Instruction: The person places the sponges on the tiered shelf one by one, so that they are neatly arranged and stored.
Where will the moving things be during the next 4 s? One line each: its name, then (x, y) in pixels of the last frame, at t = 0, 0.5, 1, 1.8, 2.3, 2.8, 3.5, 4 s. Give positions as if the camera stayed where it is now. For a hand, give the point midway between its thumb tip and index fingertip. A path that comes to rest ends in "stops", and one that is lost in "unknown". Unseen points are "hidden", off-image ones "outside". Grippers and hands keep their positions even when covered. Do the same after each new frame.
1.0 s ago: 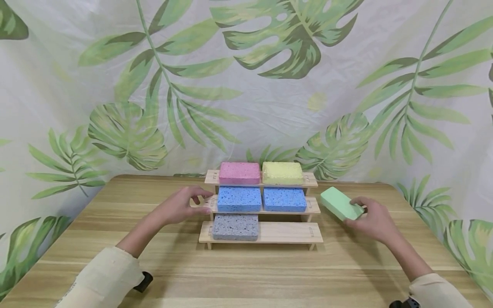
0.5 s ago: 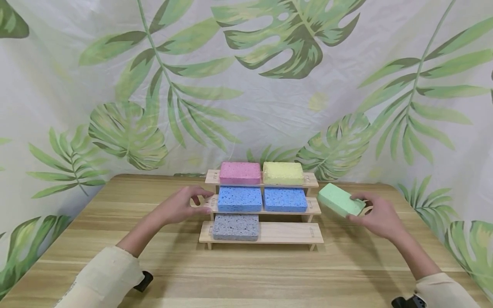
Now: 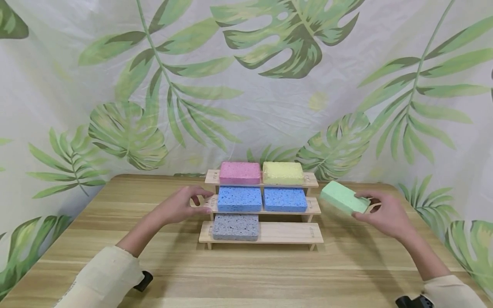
light green sponge: (344, 199) (346, 198) (343, 200) (323, 215) (310, 222) (296, 231) (289, 235) (289, 235)
right hand: (342, 205) (346, 202) (344, 205) (325, 219) (312, 227) (300, 235) (292, 239) (293, 239)

